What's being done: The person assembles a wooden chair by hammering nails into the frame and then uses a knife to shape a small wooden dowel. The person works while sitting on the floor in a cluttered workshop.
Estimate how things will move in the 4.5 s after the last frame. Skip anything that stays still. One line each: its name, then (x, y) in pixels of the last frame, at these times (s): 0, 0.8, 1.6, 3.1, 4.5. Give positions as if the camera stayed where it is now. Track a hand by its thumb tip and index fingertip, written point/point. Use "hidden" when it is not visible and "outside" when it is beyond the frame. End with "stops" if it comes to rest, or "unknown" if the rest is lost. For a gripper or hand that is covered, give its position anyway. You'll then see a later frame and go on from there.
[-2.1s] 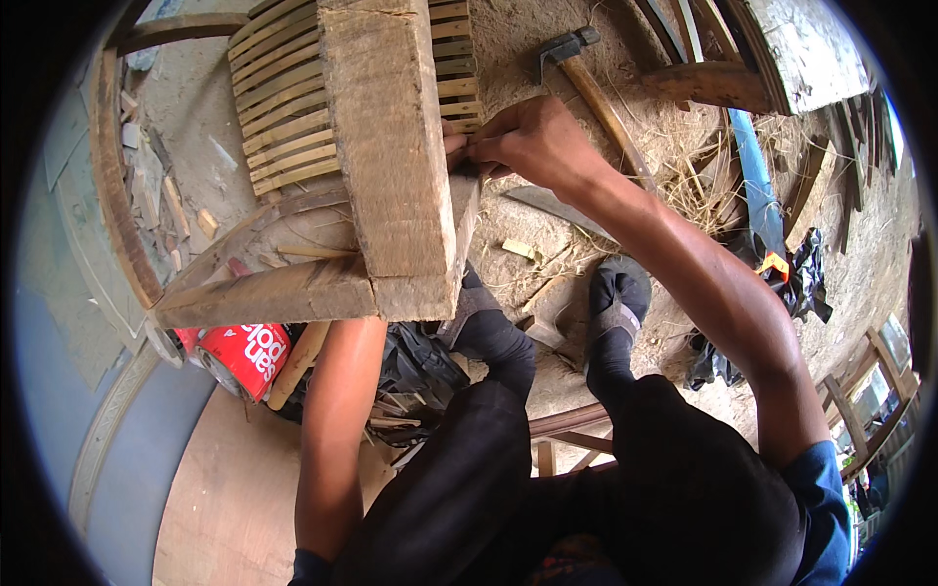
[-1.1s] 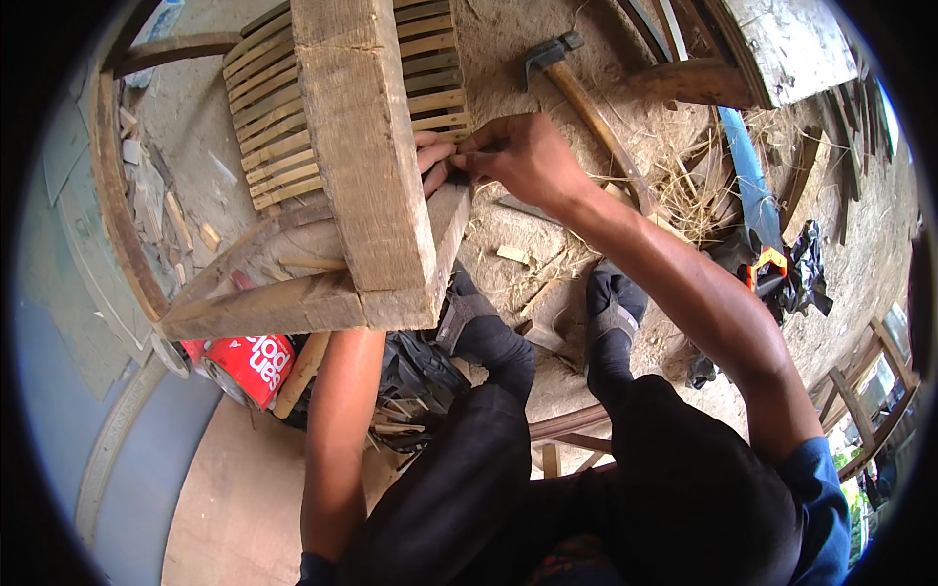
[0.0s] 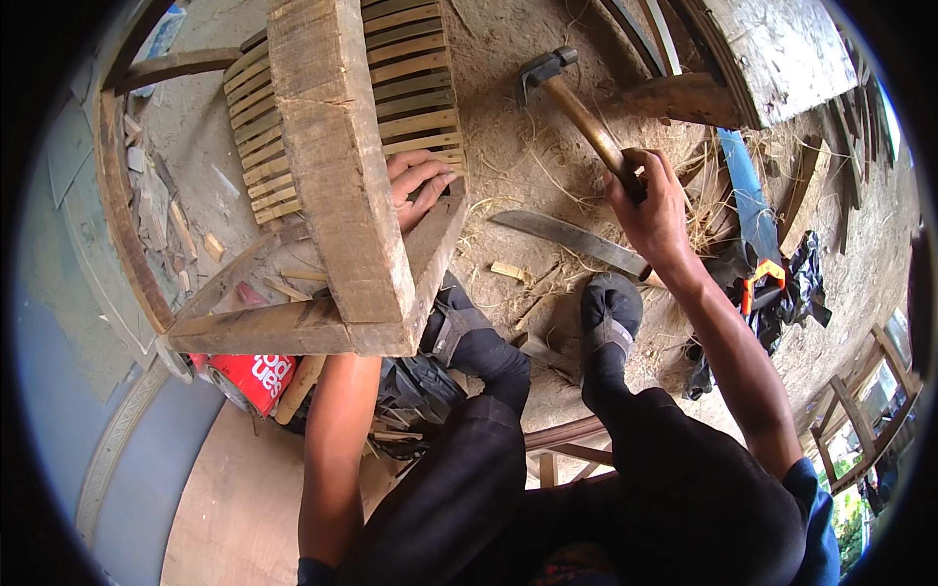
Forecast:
claw hammer with wooden handle: (580, 117) (540, 194) (509, 232) (500, 238) (494, 216)
left hand: (449, 178)/(446, 167) (452, 191)/(446, 168) (450, 203)/(448, 174) (445, 194)/(443, 175) (437, 189)/(419, 155)
right hand: (610, 178)/(624, 155) (583, 254)/(587, 218) (564, 273)/(565, 239) (563, 266)/(559, 232) (560, 257)/(556, 228)

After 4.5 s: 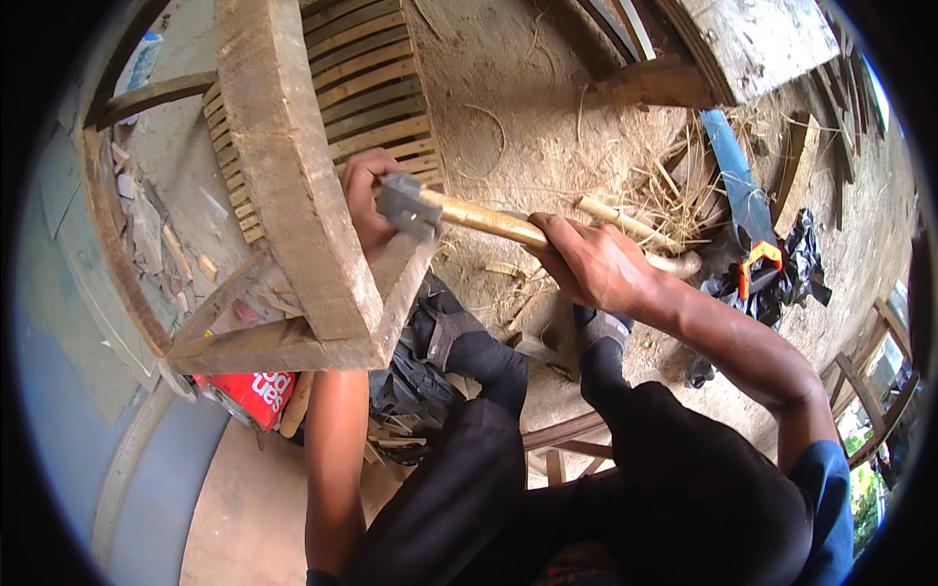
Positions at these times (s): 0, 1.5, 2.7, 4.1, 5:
claw hammer with wooden handle: (476, 218) (465, 250) (611, 135) hidden hidden
split bamboo piece: hidden hidden (351, 451) (345, 410) (332, 392)
left hand: (419, 195)/(397, 163) (388, 202)/(356, 149) (369, 303)/(365, 284) (345, 438)/(336, 431) (329, 408)/(317, 403)
right hand: (545, 254)/(539, 226) (546, 251)/(544, 234) (665, 192)/(675, 175) (336, 576)/(306, 555) outside

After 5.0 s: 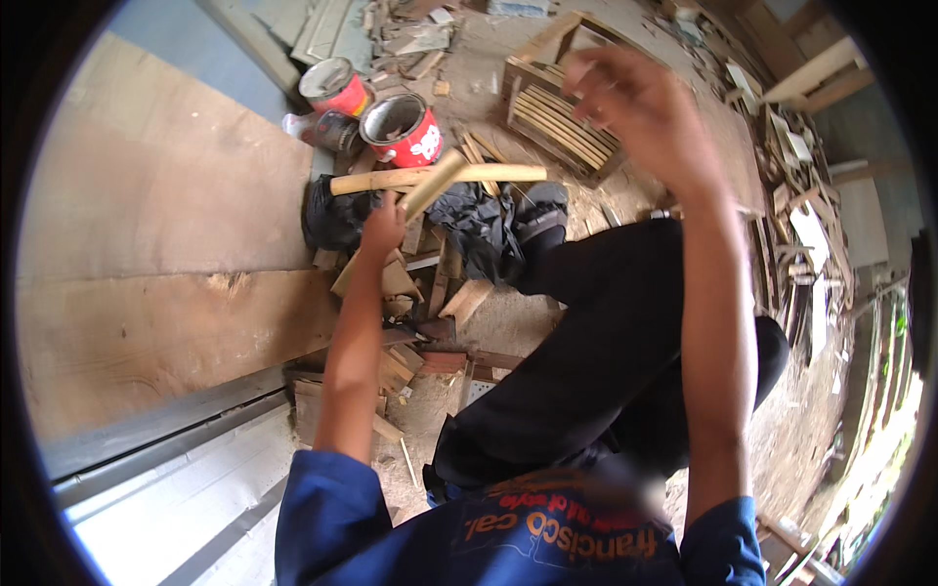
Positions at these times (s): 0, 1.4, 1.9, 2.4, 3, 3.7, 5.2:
machete with wooden handle: hidden (637, 260) (649, 258) (733, 186) (734, 220) (784, 290) (717, 254)
split bamboo piece: (406, 208) (558, 218) (585, 208) (636, 238) (650, 290) (702, 315) (737, 82)
left hand: (403, 206)/(396, 197) (551, 188)/(567, 192) (597, 207)/(583, 188) (640, 256)/(639, 218) (667, 277)/(664, 230) (708, 292)/(712, 253) (730, 51)/(713, 26)
right hand: (584, 73)/(575, 62) (632, 303)/(644, 292) (634, 294)/(644, 298) (675, 253)/(682, 241) (661, 277)/(673, 264) (697, 304)/(708, 290) (678, 282)/(672, 293)

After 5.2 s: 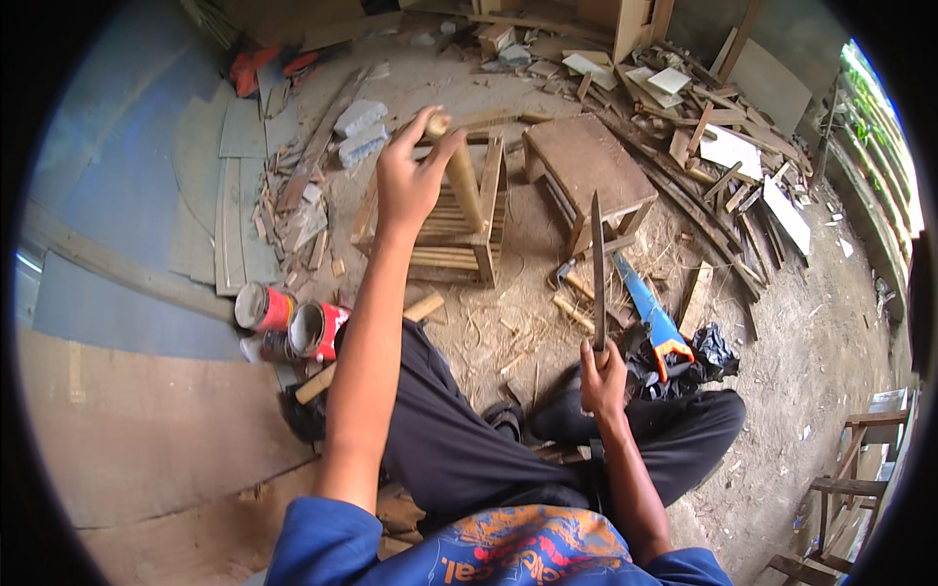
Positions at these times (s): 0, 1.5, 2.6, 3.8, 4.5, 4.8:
machete with wooden handle: (599, 300) (509, 277) (510, 281) (522, 209) (495, 153) (512, 156)
split bamboo piece: (462, 176) (453, 179) (433, 176) (449, 177) (460, 182) (462, 179)
left hand: (457, 128)/(438, 108) (430, 143)/(419, 118) (389, 123)/(385, 120) (416, 141)/(443, 121) (436, 143)/(458, 142) (465, 147)/(464, 141)
right hand: (584, 344)/(588, 353) (504, 302)/(519, 316) (507, 311)/(523, 324) (513, 290)/(523, 284) (498, 250)/(515, 193) (501, 251)/(522, 208)

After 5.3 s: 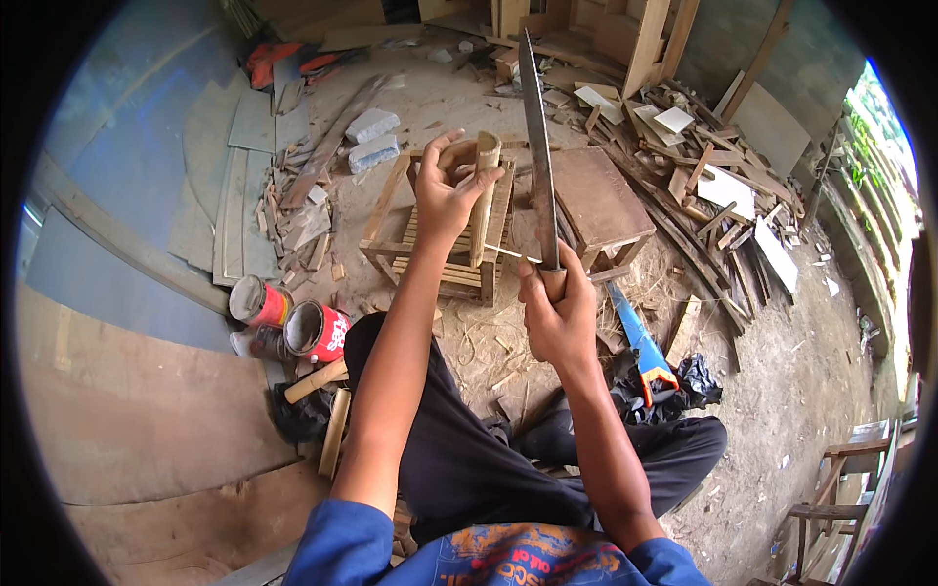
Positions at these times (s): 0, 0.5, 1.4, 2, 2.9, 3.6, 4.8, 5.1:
machete with wooden handle: (542, 190) (546, 190) (515, 178) (508, 183) (530, 183) (616, 243) (590, 337) (622, 268)
split bamboo piece: (482, 198) (484, 209) (502, 212) (504, 221) (491, 194) (452, 214) (499, 248) (466, 232)
left hand: (498, 167)/(468, 138) (514, 178)/(494, 172) (475, 173)/(515, 175) (483, 187)/(507, 183) (492, 178)/(492, 174) (304, 185)/(347, 176) (460, 200)/(477, 200) (392, 192)/(414, 184)
right hand: (524, 269)/(540, 241) (527, 273)/(541, 243) (511, 273)/(546, 206) (505, 270)/(542, 199) (523, 267)/(548, 203) (562, 271)/(595, 262) (572, 364)/(586, 359) (605, 266)/(598, 277)

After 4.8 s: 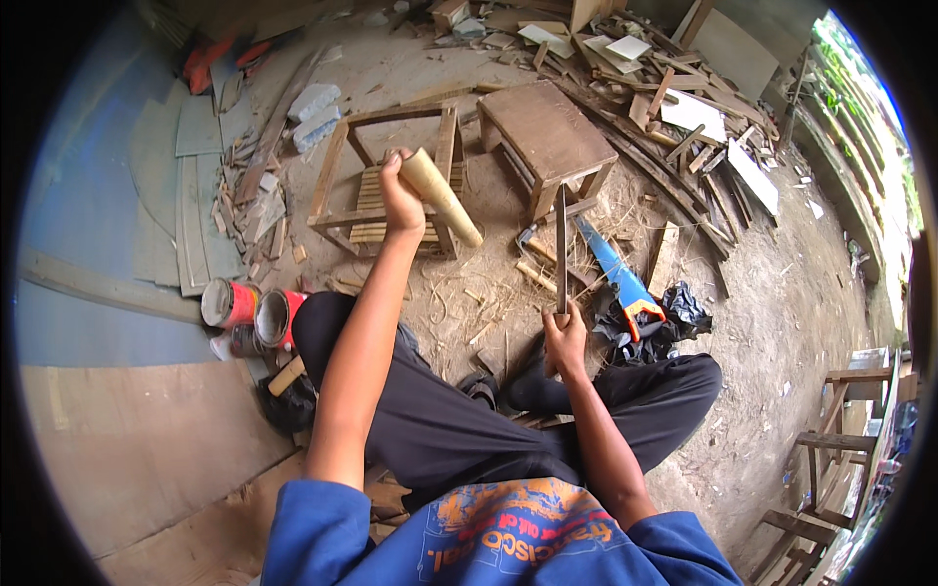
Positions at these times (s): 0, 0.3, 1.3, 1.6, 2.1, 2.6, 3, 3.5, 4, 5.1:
machete with wooden handle: (561, 275) (587, 199) (536, 163) (526, 223) (526, 264) (585, 267) (551, 266) (525, 252) (511, 278) (457, 192)
split bamboo piece: (441, 198) (399, 187) (287, 203) (309, 196) (391, 209) (373, 274) (350, 266) (350, 273) (354, 232) (463, 249)
wooden stool with solid top: (547, 136) (547, 136) (493, 136) (499, 168) (511, 203) (512, 202) (491, 195) (473, 196) (466, 212) (477, 201)
left hand: (391, 156)/(410, 152) (313, 164)/(336, 150) (199, 225)/(216, 193) (208, 210)/(232, 174) (310, 156)/(343, 151) (435, 236)/(415, 223) (414, 221)/(403, 215) (396, 215)/(376, 214) (329, 154)/(334, 169) (420, 203)/(452, 236)
right hand: (546, 307)/(560, 300) (567, 200)/(562, 212) (507, 155)/(509, 171) (500, 207)/(494, 218) (494, 264)/(493, 273) (562, 261)/(567, 278) (527, 258)/(536, 263) (506, 245)/(513, 252) (491, 273)/(497, 279) (483, 300)/(499, 222)

